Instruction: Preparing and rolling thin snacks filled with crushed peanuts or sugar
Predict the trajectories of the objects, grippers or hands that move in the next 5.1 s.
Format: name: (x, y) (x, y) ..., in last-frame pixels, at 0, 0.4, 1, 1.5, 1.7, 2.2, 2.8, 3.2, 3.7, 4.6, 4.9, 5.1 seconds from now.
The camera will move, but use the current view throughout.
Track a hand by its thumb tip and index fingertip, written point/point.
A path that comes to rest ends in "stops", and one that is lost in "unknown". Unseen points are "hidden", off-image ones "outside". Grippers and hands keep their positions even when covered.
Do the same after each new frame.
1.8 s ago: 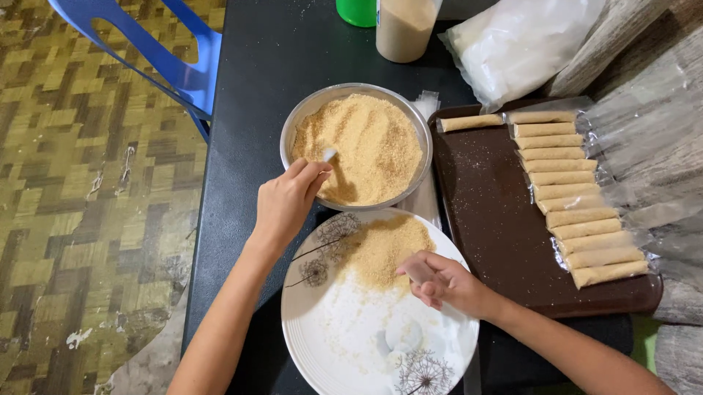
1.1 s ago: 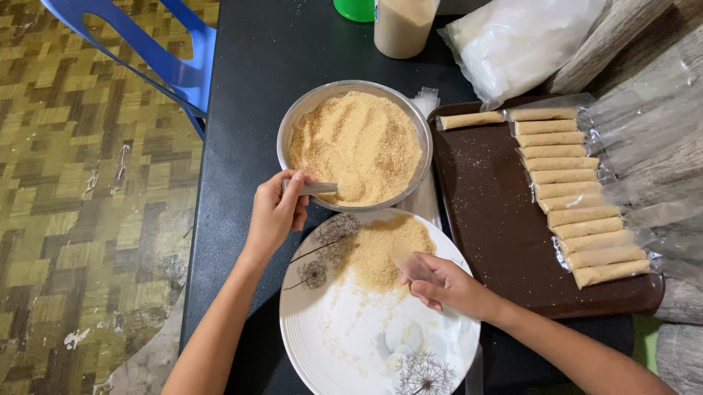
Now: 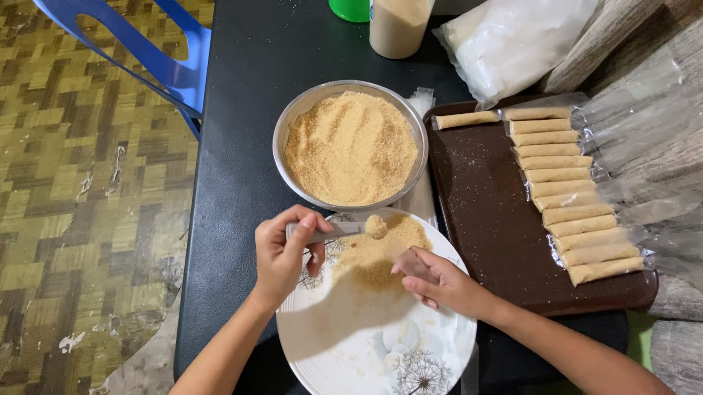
small grey measuring spoon: (341, 229) (354, 244) (365, 258) (375, 269) (374, 271) (375, 273) (308, 177) (324, 197) (327, 199) (325, 210) (344, 234) (353, 246)
left hand: (310, 217)/(326, 232) (331, 241)/(343, 253) (348, 275)/(355, 278) (364, 304)/(363, 301) (365, 316)/(364, 304) (361, 314)/(364, 301) (308, 198)/(306, 195) (315, 200)/(320, 199) (319, 198)/(324, 202) (296, 198)/(312, 213) (318, 228)/(331, 241) (328, 243)/(339, 256)
right hand: (405, 282)/(397, 271) (406, 279)/(398, 270) (406, 284)/(394, 272) (404, 287)/(392, 275) (408, 284)/(394, 273) (407, 281)/(395, 273) (406, 295)/(394, 283) (404, 295)/(389, 285) (403, 293)/(392, 283) (417, 277)/(392, 274) (424, 267)/(398, 276) (424, 265)/(395, 276)

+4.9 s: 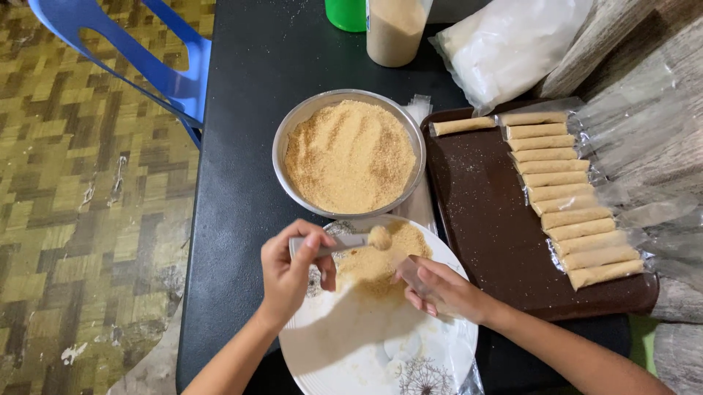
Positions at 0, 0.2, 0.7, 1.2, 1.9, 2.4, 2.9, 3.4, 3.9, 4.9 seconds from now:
small grey measuring spoon: (342, 241) (350, 253) (355, 265) (368, 278) (378, 283) (310, 187) (331, 205) (318, 202) (332, 233) (358, 264)
left hand: (316, 236)/(329, 248) (325, 251)/(336, 263) (341, 280)/(348, 283) (356, 307)/(361, 302) (372, 325)/(369, 318) (309, 206)/(310, 199) (318, 209)/(333, 207) (294, 198)/(309, 203) (302, 220)/(314, 237) (337, 280)/(347, 289)
right hand: (422, 273)/(397, 282) (422, 271)/(394, 282) (420, 269)/(392, 280) (420, 267)/(394, 281) (419, 272)/(392, 287) (427, 280)/(396, 297) (419, 272)/(393, 296) (418, 274)/(392, 288) stops

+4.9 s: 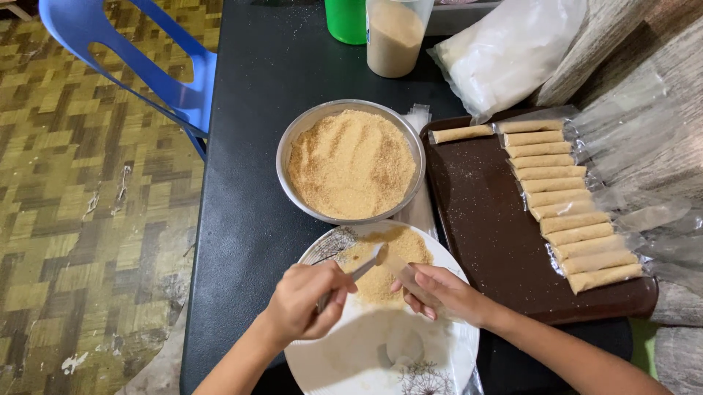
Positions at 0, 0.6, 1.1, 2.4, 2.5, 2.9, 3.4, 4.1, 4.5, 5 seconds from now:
small grey measuring spoon: (359, 271) (373, 283) (379, 286) (330, 215) (327, 214) (317, 210) (338, 243) (355, 266) (366, 274) (377, 282)
left hand: (339, 286)/(349, 295) (365, 317)/(360, 315) (376, 329)/(370, 323) (319, 212)/(331, 216) (312, 210)/(326, 214) (295, 204)/(312, 211) (307, 230)/(328, 246) (334, 278)/(349, 280) (345, 301)/(358, 297) (363, 328)/(365, 316)

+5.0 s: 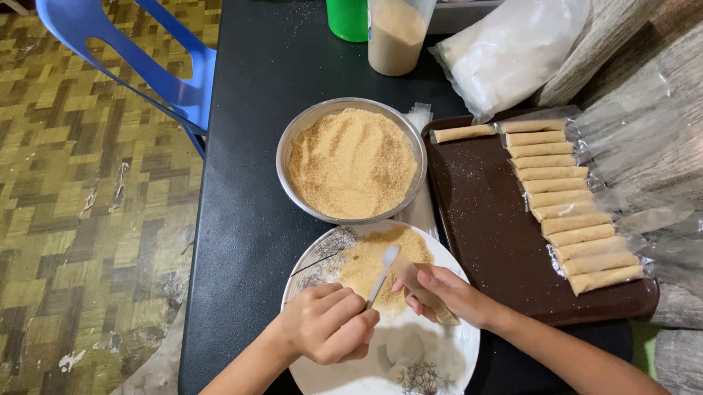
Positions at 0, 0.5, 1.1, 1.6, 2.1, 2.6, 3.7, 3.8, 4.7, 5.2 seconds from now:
small grey measuring spoon: (379, 282) (376, 274) (325, 199) (337, 209) (331, 214) (323, 214) (353, 252) (353, 255) (377, 276) (384, 281)
left hand: (365, 329)/(367, 316) (352, 312)/(365, 306) (322, 216)/(325, 205) (330, 220)/(335, 216) (313, 210)/(326, 212) (300, 210)/(319, 215) (326, 254)/(343, 263) (328, 257)/(343, 266) (360, 320)/(366, 305) (375, 326)/(373, 315)

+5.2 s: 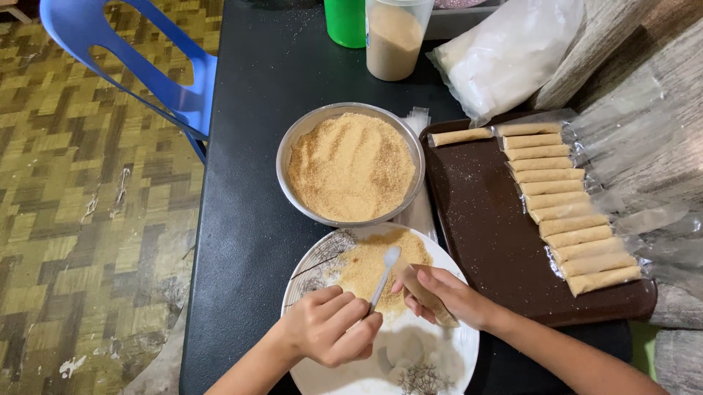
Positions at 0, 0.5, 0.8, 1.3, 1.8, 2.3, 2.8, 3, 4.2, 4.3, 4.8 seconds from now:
small grey measuring spoon: (381, 284) (316, 198) (302, 188) (313, 203) (328, 215) (319, 217) (345, 251) (351, 256) (380, 277) (383, 278) (384, 283)
left hand: (373, 330)/(371, 319) (313, 218)/(318, 208) (308, 207)/(303, 203) (305, 201)/(310, 211) (310, 207)/(321, 218) (295, 211)/(308, 227) (320, 249)/(325, 267) (329, 260)/(331, 278) (371, 312)/(359, 317) (376, 320)/(367, 315) (385, 334)/(375, 322)
right hand: (420, 271)/(395, 294) (434, 292)/(409, 307) (430, 290)/(402, 307) (430, 286)/(398, 304) (428, 278)/(401, 300) (420, 273)/(396, 291) (422, 272)/(396, 287) stops

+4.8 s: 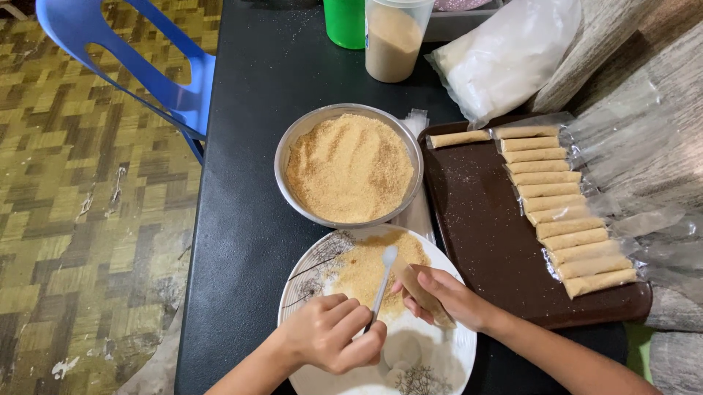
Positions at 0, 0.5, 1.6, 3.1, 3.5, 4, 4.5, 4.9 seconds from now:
small grey measuring spoon: (381, 289) (342, 236) (318, 212) (349, 250) (352, 255) (359, 264) (373, 269) (384, 277)
left hand: (381, 340)/(372, 328) (329, 270)/(333, 273) (306, 209)/(312, 213) (326, 243)/(347, 240) (332, 255)/(351, 248) (340, 269)/(358, 255) (357, 288)/(369, 275) (364, 308)/(382, 290)
right hand: (421, 273)/(395, 294) (421, 326)/(422, 313) (404, 299)/(396, 301) (423, 271)/(396, 295) stops

